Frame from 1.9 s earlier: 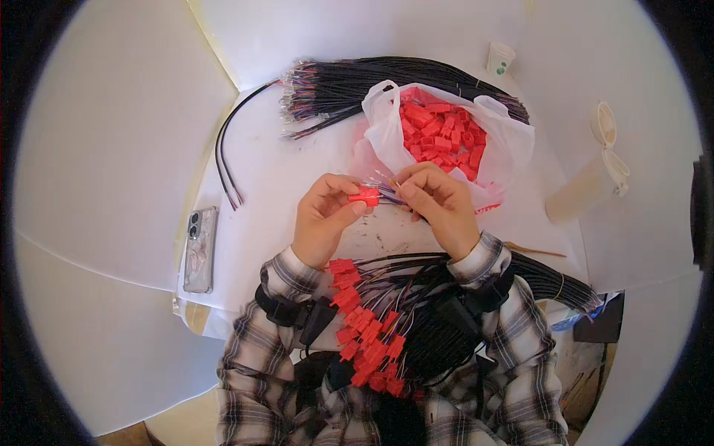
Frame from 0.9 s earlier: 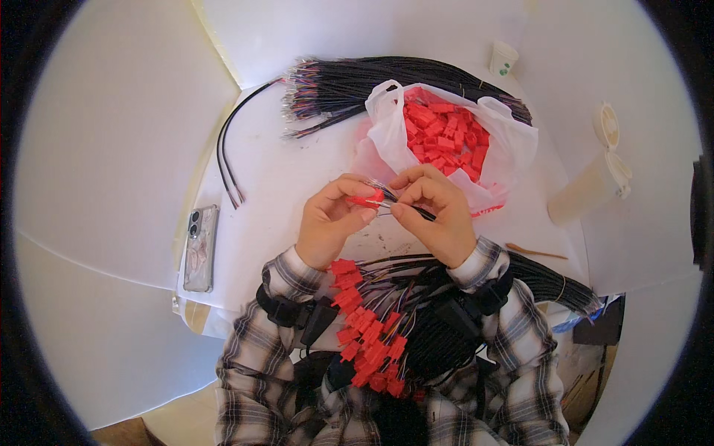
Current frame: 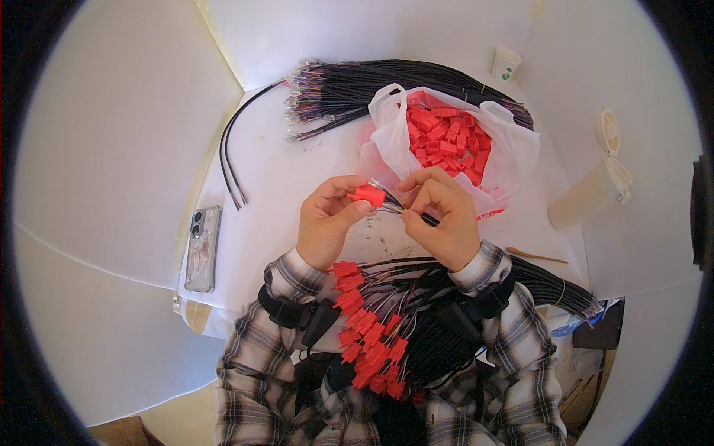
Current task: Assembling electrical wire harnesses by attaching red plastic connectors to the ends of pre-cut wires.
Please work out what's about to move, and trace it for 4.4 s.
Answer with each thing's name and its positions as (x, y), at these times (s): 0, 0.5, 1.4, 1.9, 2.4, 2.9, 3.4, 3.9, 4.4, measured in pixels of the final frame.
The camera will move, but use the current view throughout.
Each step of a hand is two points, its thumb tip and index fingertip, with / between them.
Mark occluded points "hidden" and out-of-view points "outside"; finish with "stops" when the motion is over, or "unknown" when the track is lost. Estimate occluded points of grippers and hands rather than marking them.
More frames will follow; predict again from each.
black cable harness with colored wire ends: (402, 206) (419, 213) (416, 219) (415, 220) (415, 221) (411, 217) (414, 216) (410, 209) (422, 215)
left hand: (366, 203)/(365, 180) (363, 202)/(368, 185) (366, 203)/(368, 196) (369, 205)/(370, 195) (361, 198)/(364, 196) (362, 196)/(365, 193) (357, 191)/(357, 177) (363, 199)/(357, 175) (358, 196)/(361, 180)
right hand: (408, 217)/(418, 214) (409, 210)/(407, 199) (408, 212)/(406, 206) (408, 214)/(406, 207) (404, 219)/(406, 210) (403, 214)/(404, 209) (395, 222)/(406, 214) (408, 195)/(416, 194) (412, 205)/(416, 203)

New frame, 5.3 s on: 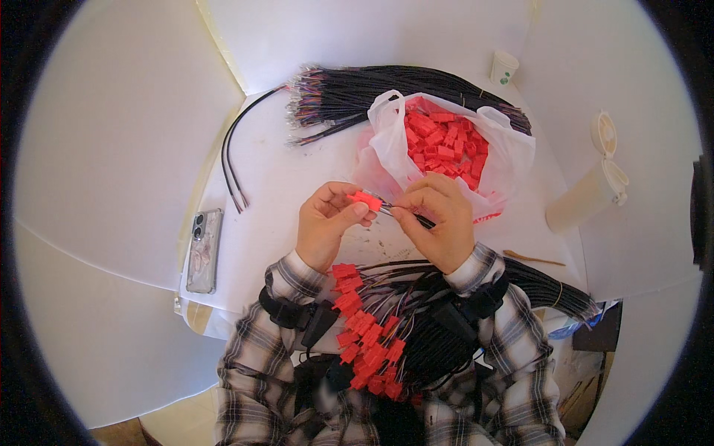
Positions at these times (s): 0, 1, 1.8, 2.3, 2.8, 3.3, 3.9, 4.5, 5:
red plastic connector: (366, 202) (367, 202) (375, 207) (369, 206) (354, 218) stops
black cable harness with colored wire ends: (419, 219) (417, 218) (416, 219) (398, 215) (398, 217) (413, 218) (413, 220) (394, 211) (396, 212)
left hand: (362, 204)/(360, 191) (363, 212)/(360, 188) (371, 217)/(368, 194) (365, 216)/(362, 188) (373, 217)/(369, 211) (377, 219)/(374, 212) (377, 220)/(379, 216) stops
right hand: (400, 213)/(407, 207) (396, 218)/(404, 215) (397, 219)/(402, 218) (396, 212)/(400, 196) (401, 212)/(403, 193) (393, 226)/(392, 202) (390, 225)/(390, 202) (396, 219)/(399, 197) (396, 220)/(401, 197)

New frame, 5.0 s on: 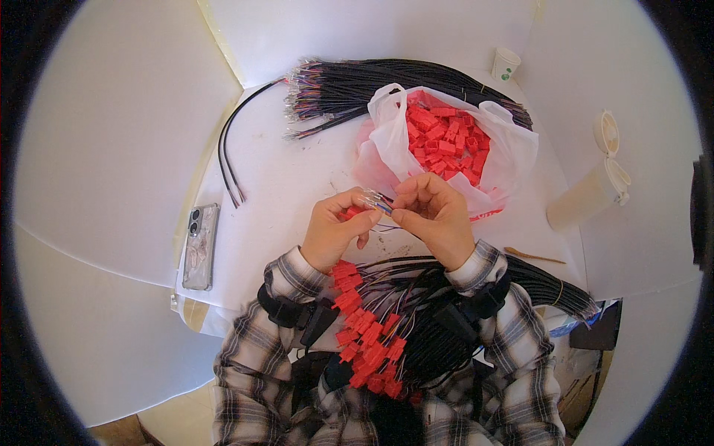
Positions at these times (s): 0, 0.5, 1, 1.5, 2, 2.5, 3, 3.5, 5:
red plastic connector: (353, 212) (353, 213) (355, 213) (350, 214) (350, 212) (348, 210) (347, 210) (369, 207) (368, 202)
black cable harness with colored wire ends: (396, 207) (408, 213) (410, 223) (416, 214) (419, 215) (419, 214) (421, 215) (421, 216) (429, 218)
left hand: (375, 213)/(377, 213) (376, 213)/(382, 207) (376, 213)/(376, 214) (376, 212)/(379, 208) (373, 210)/(379, 205) (371, 206)/(378, 203) (370, 203)/(378, 200) (364, 200)/(368, 187) (361, 203)/(366, 187)
right hand: (396, 216)/(401, 192) (393, 218)/(397, 193) (399, 206)/(407, 191) (394, 215)/(401, 207) (393, 213)/(398, 202) (396, 209)/(398, 199) (393, 214)/(396, 208) (399, 208)/(400, 203) (415, 207)/(418, 202)

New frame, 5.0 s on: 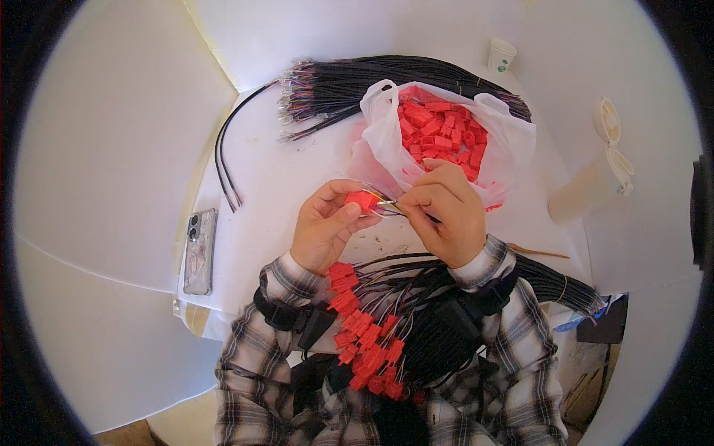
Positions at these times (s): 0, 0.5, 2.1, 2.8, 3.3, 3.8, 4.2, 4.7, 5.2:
red plastic connector: (361, 202) (364, 205) (366, 212) (367, 213) (365, 211) (363, 209) (365, 213) stops
black cable harness with colored wire ends: (424, 216) (422, 220) (414, 227) (412, 230) (392, 219) (394, 216) (392, 219) stops
left hand: (353, 204)/(359, 186) (357, 210)/(362, 190) (359, 212)/(369, 195) (364, 218)/(370, 198) (360, 214)/(362, 192) (358, 213)/(365, 188) (360, 214)/(365, 193) (355, 212)/(362, 193) (362, 216)/(365, 199)
right hand: (409, 205)/(411, 200) (405, 214)/(408, 207) (400, 224)/(399, 220) (399, 229)/(398, 220) (399, 229)/(397, 224) (398, 227)/(397, 218) (396, 232)/(396, 224) stops

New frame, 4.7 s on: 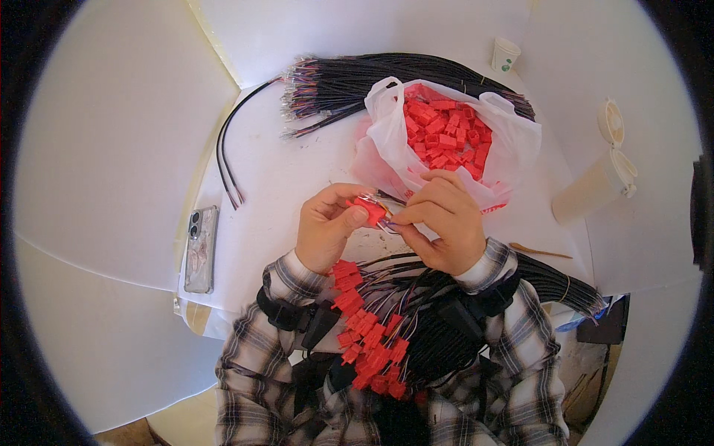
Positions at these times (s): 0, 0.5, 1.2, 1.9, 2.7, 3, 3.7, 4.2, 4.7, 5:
black cable harness with colored wire ends: (397, 219) (395, 222) (398, 218) (424, 216) (420, 228) (420, 227) (427, 218) stops
left hand: (361, 210)/(368, 191) (368, 214)/(371, 197) (371, 217)/(373, 198) (374, 221)/(371, 190) (366, 206)/(370, 185) stops
right hand: (402, 228)/(404, 220) (402, 227)/(403, 222) (401, 228)/(402, 223) (398, 218)/(404, 215) (409, 198)/(406, 200) (408, 197)/(407, 204) (400, 216)/(416, 218) (398, 220)/(417, 217) (402, 216)/(411, 210) (409, 215)/(412, 209)

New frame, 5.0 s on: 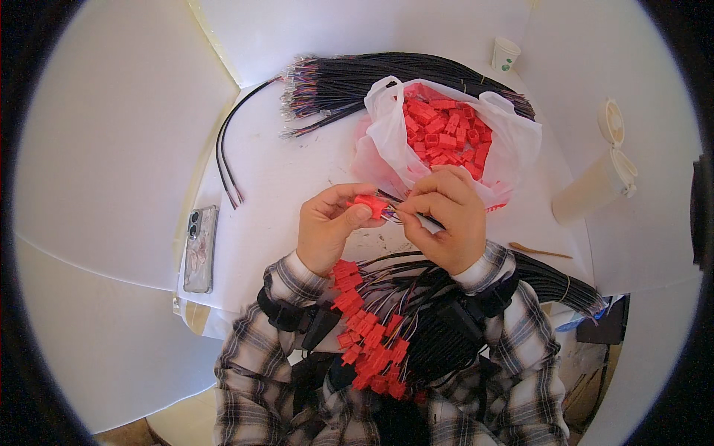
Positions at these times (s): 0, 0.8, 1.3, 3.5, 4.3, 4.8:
black cable harness with colored wire ends: (425, 219) (399, 212) (425, 216) (416, 228) stops
left hand: (365, 207)/(372, 189) (364, 208)/(374, 192) (361, 205)/(370, 189) (368, 217)/(368, 185) (363, 219)/(363, 201) (364, 216)/(367, 192)
right hand: (408, 215)/(410, 209) (405, 220)/(405, 211) (408, 220)/(411, 213) (408, 207)/(410, 205) (404, 203)/(400, 202) (406, 198)/(405, 203)

